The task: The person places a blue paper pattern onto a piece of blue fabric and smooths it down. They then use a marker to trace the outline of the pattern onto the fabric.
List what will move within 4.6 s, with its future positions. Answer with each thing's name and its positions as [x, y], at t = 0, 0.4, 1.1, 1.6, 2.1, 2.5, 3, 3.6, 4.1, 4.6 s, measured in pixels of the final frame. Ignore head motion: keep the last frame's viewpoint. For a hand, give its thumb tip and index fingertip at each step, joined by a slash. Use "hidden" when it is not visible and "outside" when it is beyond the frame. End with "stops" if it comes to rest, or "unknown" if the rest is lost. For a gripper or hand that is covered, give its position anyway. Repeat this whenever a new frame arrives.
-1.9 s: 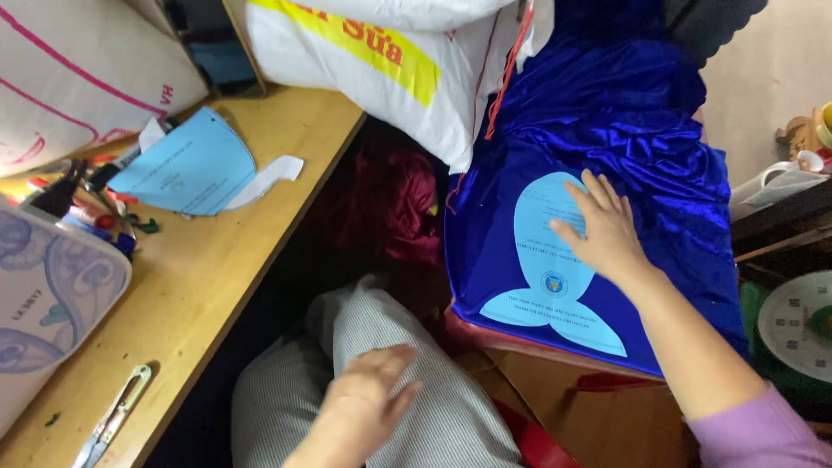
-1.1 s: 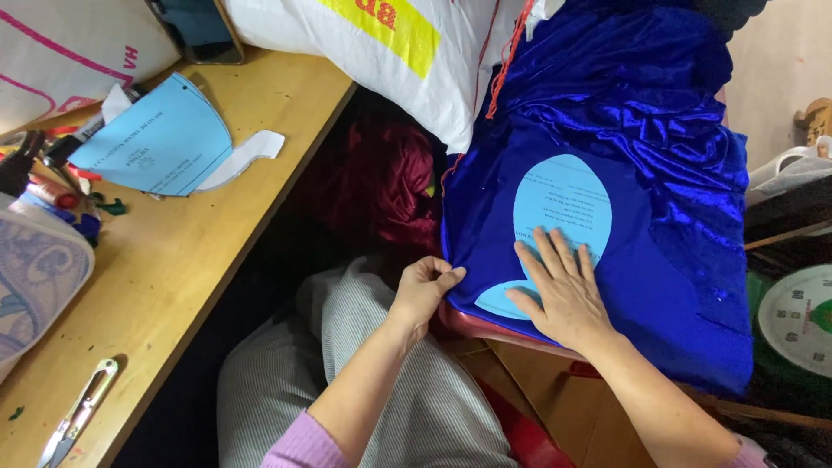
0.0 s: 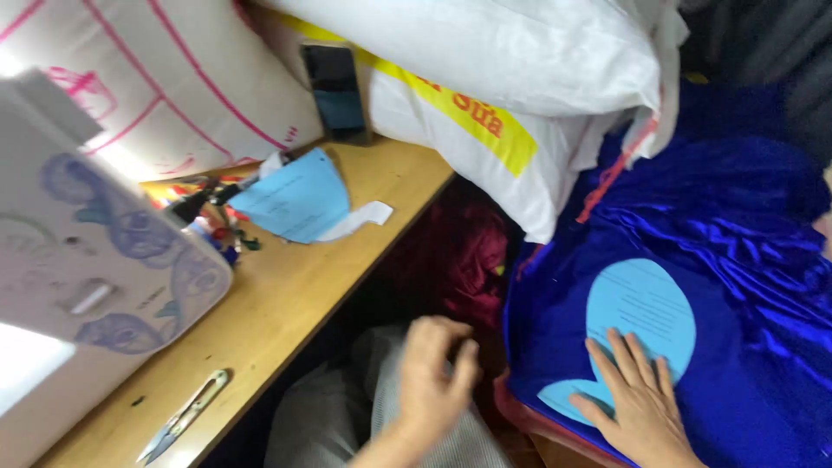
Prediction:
silver marker with black ends: hidden hidden hidden [526, 398] [642, 439] [686, 449] outside [717, 466] [729, 450] outside
left hand: [470, 344]/[468, 336] [270, 212]/[270, 188] unknown
right hand: [574, 399]/[590, 341] [574, 380]/[586, 331] [592, 394]/[594, 378] [616, 340]/[596, 376] [750, 355]/[718, 408] [802, 382]/[767, 426] outside outside/[805, 446] outside/[829, 447] outside

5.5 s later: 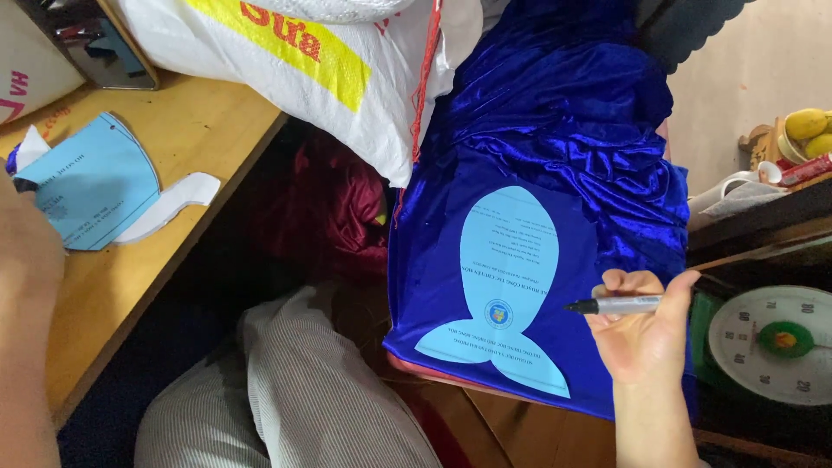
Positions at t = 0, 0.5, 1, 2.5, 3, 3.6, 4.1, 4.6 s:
silver marker with black ends: [621, 306] [599, 304] [562, 303] [451, 330] [452, 328] [468, 317] [484, 311] [502, 307]
black marker cap: [23, 186] [5, 196] stops
left hand: [27, 195]/[16, 167] [162, 250]/[164, 226] [498, 438]/[485, 378] [491, 423]/[478, 359] [490, 422]/[479, 357] [491, 423]/[477, 357] [493, 419]/[477, 356] [492, 416]/[477, 362]
right hand: [692, 273]/[631, 289] [663, 285]/[613, 302] [613, 281]/[569, 301] [434, 339]/[437, 333] [436, 335]/[438, 329] [449, 324]/[454, 318] [464, 317]/[471, 310] [483, 312]/[490, 304]

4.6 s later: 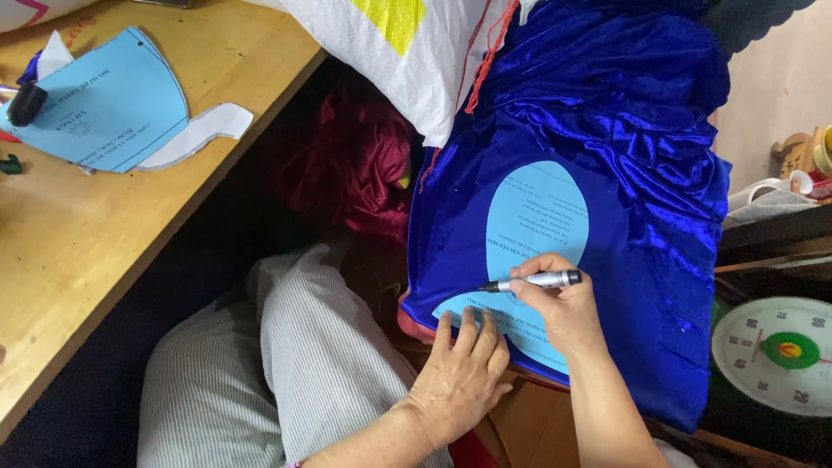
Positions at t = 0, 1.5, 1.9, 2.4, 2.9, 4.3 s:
silver marker with black ends: [532, 281] [546, 281] [543, 276] [539, 264] [537, 247] [548, 180]
left hand: [508, 387]/[499, 333] [516, 378]/[499, 330] [519, 378]/[502, 321] [523, 377]/[505, 324] [524, 377]/[505, 326] [528, 374]/[513, 317]
right hand: [511, 284]/[519, 277] [525, 282]/[534, 277] [523, 278]/[531, 273] [519, 267]/[527, 261] [518, 250]/[524, 245] [529, 181]/[538, 177]

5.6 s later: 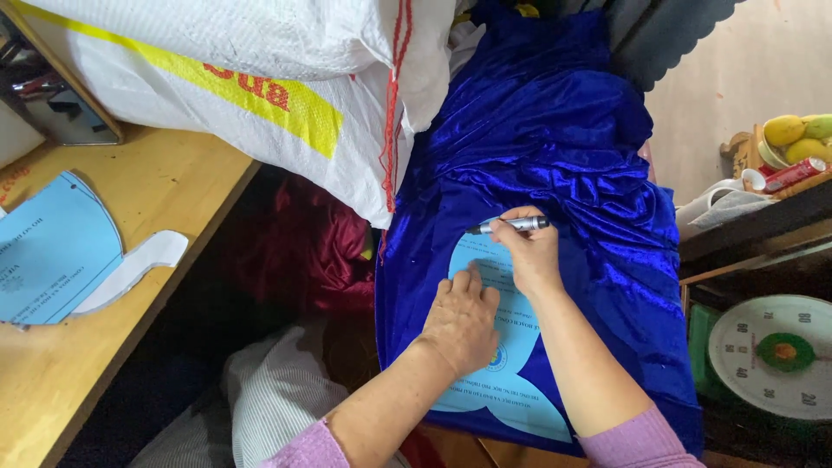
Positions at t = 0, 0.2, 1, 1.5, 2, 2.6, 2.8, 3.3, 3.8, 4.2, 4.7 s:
silver marker with black ends: [511, 225] [518, 221] [542, 216] [549, 214] stops
left hand: [496, 336]/[482, 301] [497, 329]/[484, 291] [506, 306]/[501, 253] [511, 301]/[510, 244] [511, 300]/[513, 242] stops
right hand: [491, 224]/[501, 219] [500, 218]/[510, 215] [525, 209]/[536, 209] [532, 206]/[543, 205] [537, 204]/[547, 205] [539, 203]/[550, 204] [536, 204]/[547, 203] stops

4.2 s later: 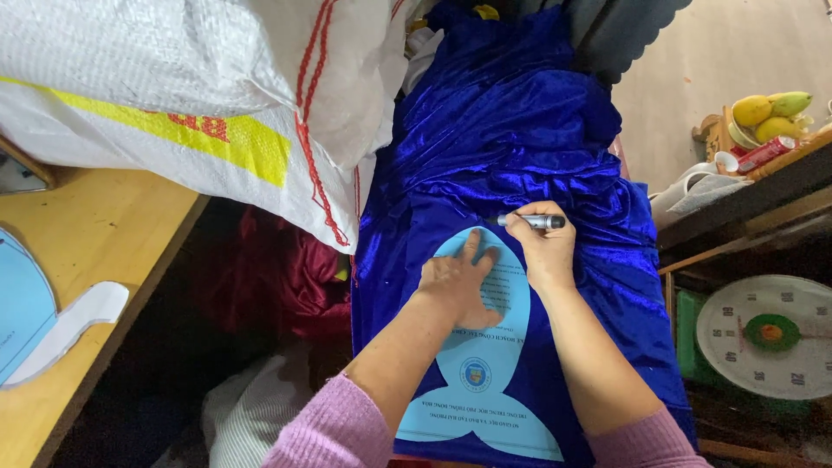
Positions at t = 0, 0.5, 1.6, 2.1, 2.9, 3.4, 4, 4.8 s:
silver marker with black ends: [528, 221] [527, 220] [535, 224] [538, 226] [543, 232] [549, 242] [563, 257] [578, 286]
left hand: [495, 316]/[493, 252] [495, 314]/[493, 251] [495, 316]/[492, 252] [494, 316]/[492, 252] [496, 317]/[489, 255] [498, 314]/[504, 265] [500, 313]/[512, 278] [507, 328]/[515, 285]
right hand: [508, 216]/[520, 213] [509, 217]/[521, 213] [513, 218]/[525, 215] [517, 221]/[528, 218] [523, 227]/[533, 223] [530, 237]/[540, 232] [543, 254]/[555, 248] [559, 281]/[570, 277]

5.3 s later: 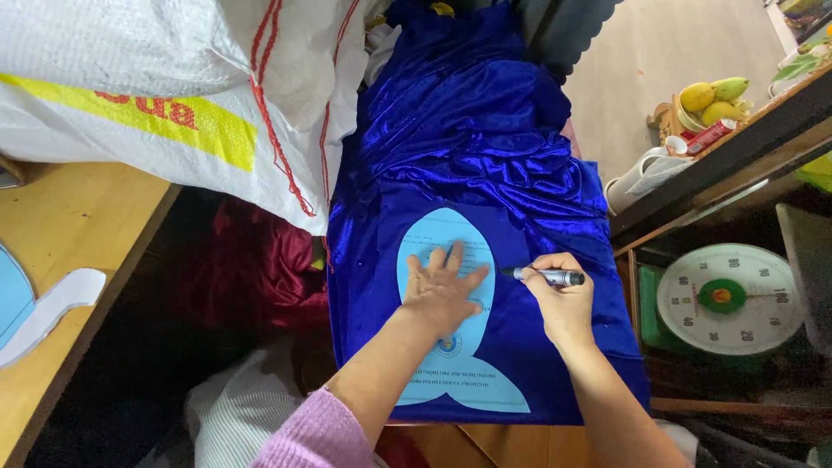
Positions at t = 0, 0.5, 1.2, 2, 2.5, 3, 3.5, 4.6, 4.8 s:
silver marker with black ends: [543, 276] [548, 297] [558, 315] [540, 288] [540, 315] [536, 345] [534, 351] [538, 308] [544, 296]
left hand: [477, 306]/[484, 270] [471, 315]/[476, 294] [467, 336]/[481, 299] [467, 336]/[479, 299] [469, 339]/[479, 299] [470, 344]/[479, 299] [468, 359]/[478, 298] stops
right hand: [525, 272]/[536, 268] [527, 293]/[538, 290] [542, 304]/[554, 306] [522, 281]/[535, 280] [522, 310]/[533, 307] [515, 339]/[525, 337] [510, 350]/[522, 347] [517, 309]/[530, 303] [520, 295]/[533, 290]

